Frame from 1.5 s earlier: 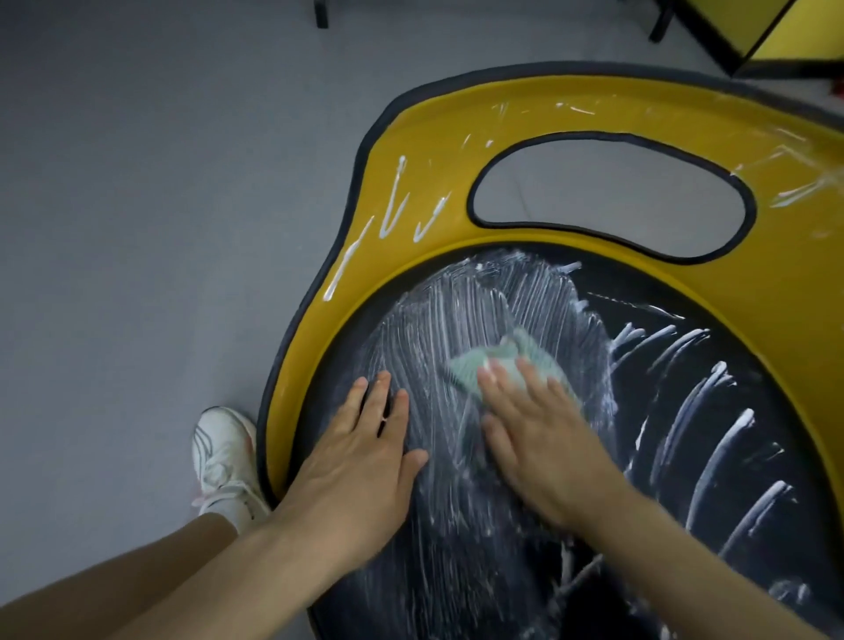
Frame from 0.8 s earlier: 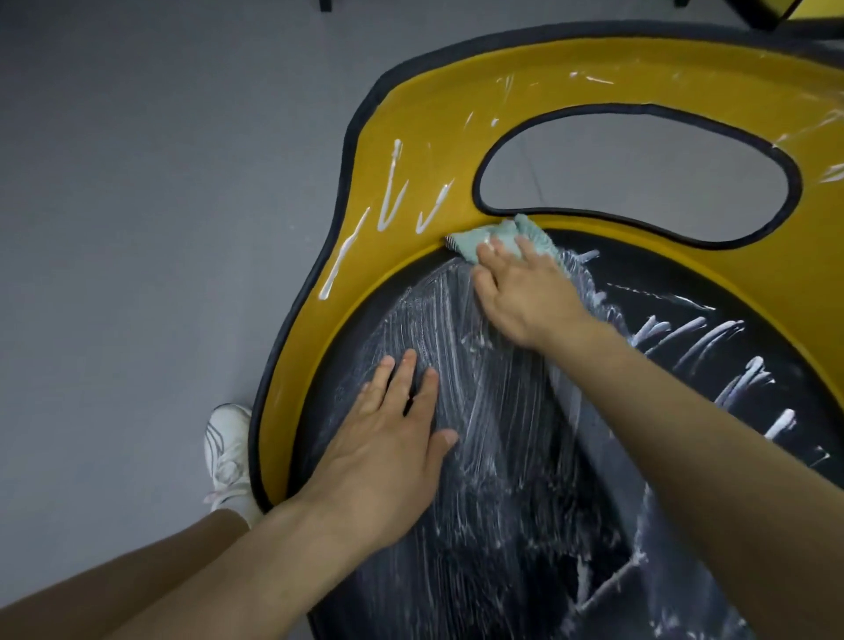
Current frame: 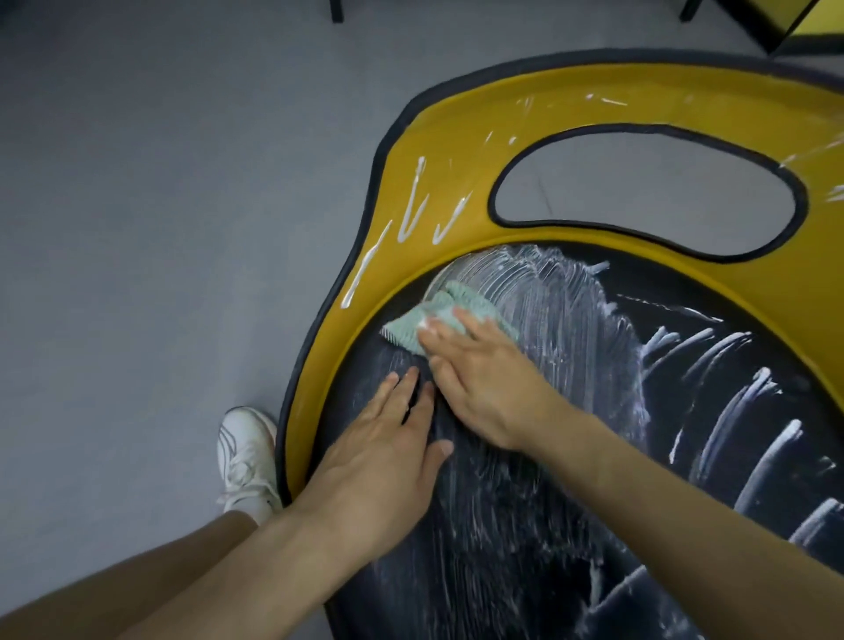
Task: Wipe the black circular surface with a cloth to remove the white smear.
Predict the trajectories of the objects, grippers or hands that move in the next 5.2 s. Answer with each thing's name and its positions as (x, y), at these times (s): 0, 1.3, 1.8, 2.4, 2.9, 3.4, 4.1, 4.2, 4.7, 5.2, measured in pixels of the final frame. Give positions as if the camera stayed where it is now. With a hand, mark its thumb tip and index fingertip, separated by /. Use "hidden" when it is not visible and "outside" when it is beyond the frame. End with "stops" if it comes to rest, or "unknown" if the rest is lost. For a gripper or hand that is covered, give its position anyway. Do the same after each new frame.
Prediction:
light green cloth: (446, 322) (619, 269) (625, 401) (634, 484) outside outside outside outside (501, 574) (522, 633)
left hand: (452, 427)/(430, 361) (511, 423)/(494, 357) (546, 467)/(526, 384) (539, 537)/(532, 451) (522, 629)/(524, 523) outside/(493, 573) outside/(460, 582) outside/(447, 577) outside/(415, 550) outside/(419, 510)
right hand: (437, 353)/(423, 326) (594, 293)/(596, 270) (613, 438)/(590, 383) (605, 529)/(594, 456) outside outside outside outside/(471, 616) outside/(463, 554) outside/(486, 631)

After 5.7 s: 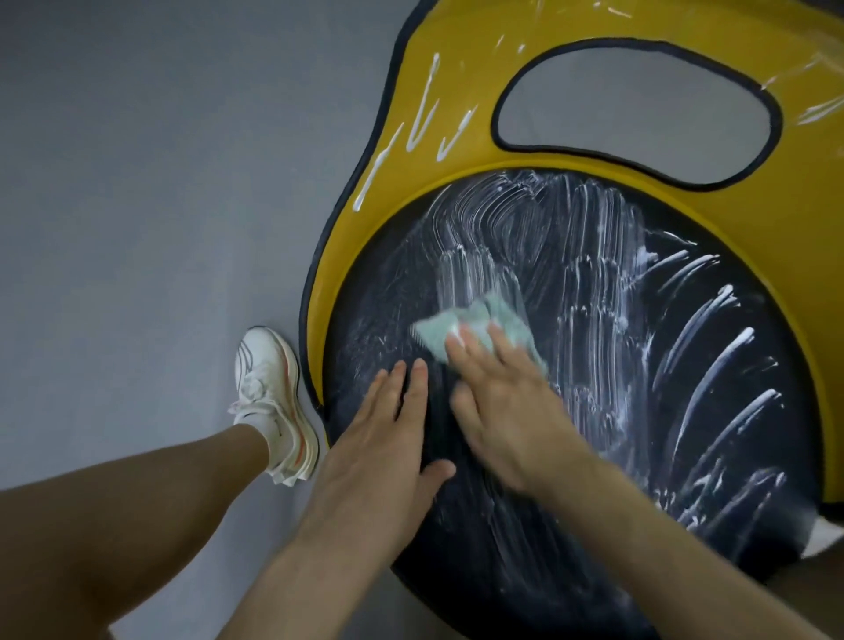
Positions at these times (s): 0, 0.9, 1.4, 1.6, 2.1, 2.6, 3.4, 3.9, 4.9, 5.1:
light green cloth: (479, 333) (472, 292) (479, 354) (477, 321) (510, 399) (562, 366) (627, 429) (621, 207) (543, 341) (538, 230)
left hand: (457, 439)/(414, 336) (461, 431)/(411, 340) (450, 432)/(398, 344) (448, 435)/(398, 347) (459, 436)/(418, 353) (492, 453)/(465, 374) (543, 412)/(539, 342) (545, 380)/(542, 317) (491, 386)/(477, 314) (486, 383)/(477, 313)
right hand: (460, 384)/(459, 340) (468, 327)/(454, 286) (469, 418)/(453, 365) (472, 368)/(458, 327) (498, 474)/(483, 410) (535, 416)/(534, 364) (613, 492)/(597, 439) (595, 227)/(598, 207) (533, 389)/(515, 341) (525, 258)/(519, 231)

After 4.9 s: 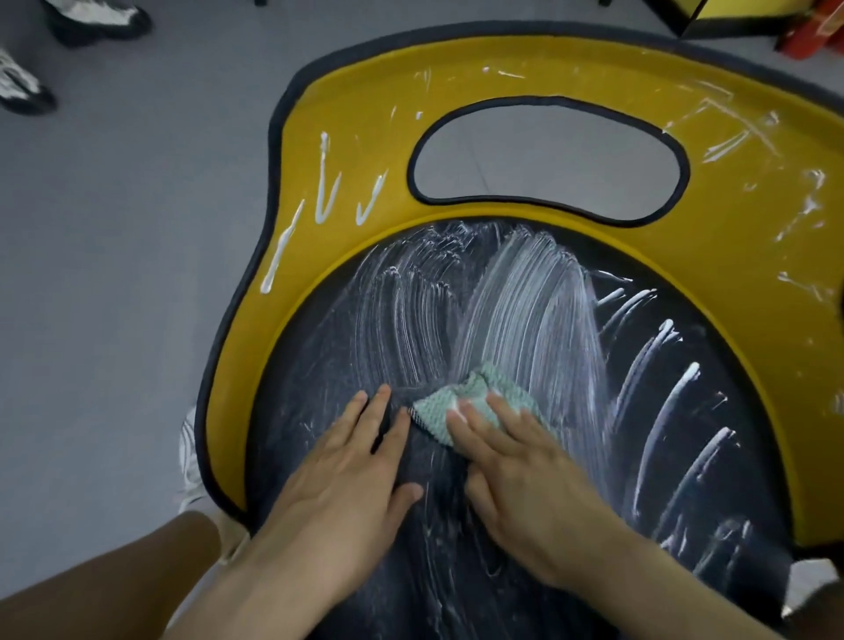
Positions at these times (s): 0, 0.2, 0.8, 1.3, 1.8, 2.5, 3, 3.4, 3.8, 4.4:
light green cloth: (477, 410) (466, 286) (433, 304) (437, 422) (438, 376) (442, 238) (431, 395) (450, 457) (455, 432) (417, 369)
left hand: (425, 469)/(408, 386) (419, 466)/(407, 386) (398, 469)/(381, 386) (386, 468)/(358, 381) (381, 470)/(359, 387) (369, 456)/(359, 379) (366, 447)/(358, 375) (376, 488)/(359, 404) (392, 563)/(376, 453) (376, 539)/(361, 420)
right hand: (468, 470)/(452, 409) (454, 319)/(450, 287) (416, 334)/(412, 298) (428, 485)/(412, 429) (425, 431)/(421, 383) (415, 266)/(427, 241) (417, 448)/(413, 405) (439, 521)/(427, 453) (438, 485)/(435, 420) (398, 423)/(398, 374)

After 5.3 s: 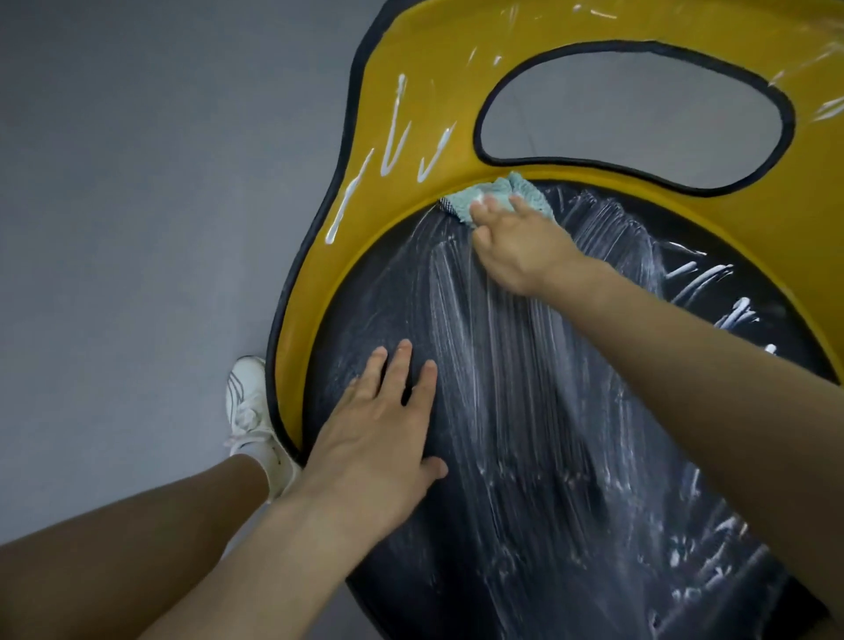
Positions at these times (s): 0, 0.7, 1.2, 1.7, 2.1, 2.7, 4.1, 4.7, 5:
light green cloth: (497, 203) (632, 355) (679, 528) (694, 599) (690, 437) (732, 479) (689, 500) (695, 423) (663, 552)
left hand: (449, 449)/(433, 342) (543, 496)/(541, 390) (592, 544)/(594, 434) (611, 545)/(613, 428) (594, 527)/(602, 416) (579, 532)/(586, 424) (615, 552)/(631, 439) (613, 550)/(622, 436) (617, 550)/(625, 434)
right hand: (482, 225)/(481, 200) (614, 388)/(606, 349) (662, 585)/(643, 501) outside/(650, 588) (675, 491)/(667, 462) (776, 479)/(779, 473) (687, 582)/(663, 498) (690, 495)/(677, 417) outside/(642, 566)

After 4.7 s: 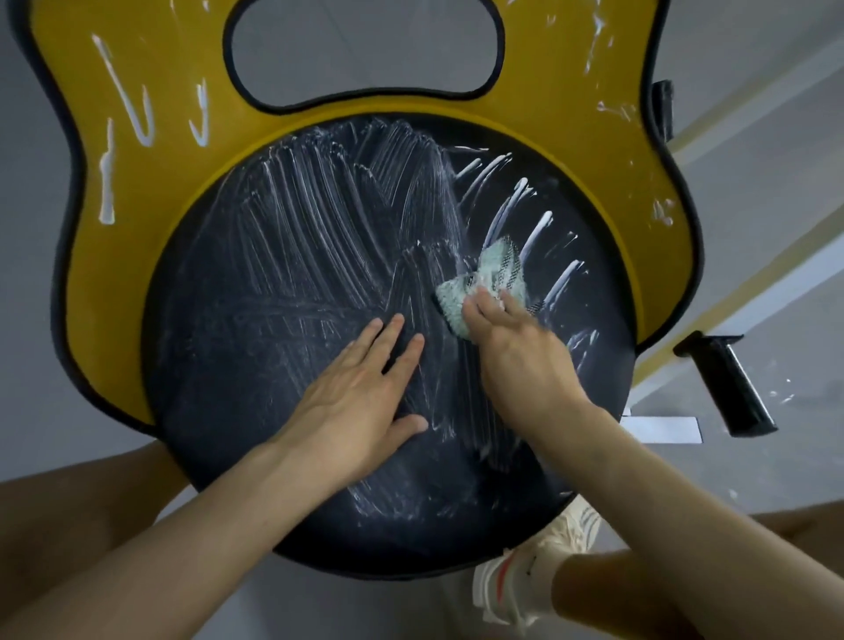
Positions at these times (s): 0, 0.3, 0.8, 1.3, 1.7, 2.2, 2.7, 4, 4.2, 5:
light green cloth: (483, 289) (475, 398) (481, 424) (499, 442) (559, 343) (566, 307) (508, 350) (531, 355) (554, 310) (523, 248)
left hand: (432, 409)/(420, 317) (436, 408)/(423, 314) (431, 408)/(418, 309) (455, 423)/(451, 326) (455, 424)/(449, 326) (455, 422)/(448, 325) (454, 416)/(448, 319) (455, 416)/(451, 318) (456, 416)/(451, 316) (450, 383)/(433, 290)
right hand: (492, 349)/(470, 289) (500, 463)/(469, 417) (495, 502)/(469, 451) (503, 535)/(479, 468) (554, 414)/(539, 349) (560, 372)/(554, 306) (524, 422)/(495, 356) (545, 408)/(517, 371) (557, 388)/(539, 337) (538, 293)/(515, 248)

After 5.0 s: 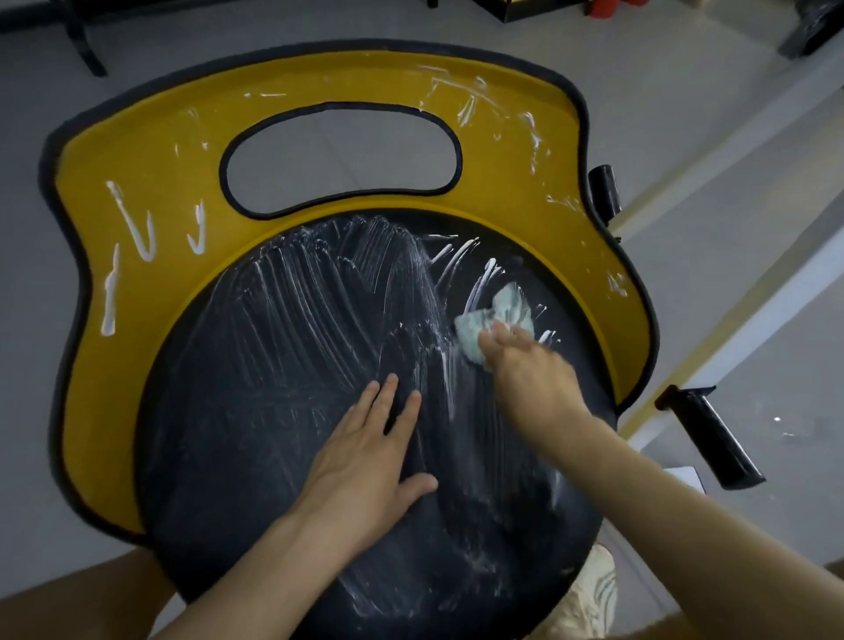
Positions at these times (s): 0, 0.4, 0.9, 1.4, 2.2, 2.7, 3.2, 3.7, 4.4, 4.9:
light green cloth: (496, 325) (446, 382) (455, 424) (484, 449) (533, 318) (500, 422) (472, 475) (454, 524) (511, 478) (520, 464)
left hand: (439, 462)/(416, 372) (424, 443)/(397, 356) (412, 435)/(387, 353) (426, 439)/(404, 357) (441, 463)/(424, 378) (440, 467)/(425, 380) (423, 499)/(410, 408) (405, 549)/(388, 449) (373, 573)/(355, 468) (350, 565)/(335, 466)
right hand: (514, 365)/(489, 325) (466, 441)/(441, 395) (477, 472)/(445, 446) (510, 521)/(475, 469) (550, 354)/(531, 334) (532, 487)/(498, 434) (515, 535)/(477, 488) (463, 616)/(460, 530) (545, 551)/(513, 494) (551, 535)/(517, 483)

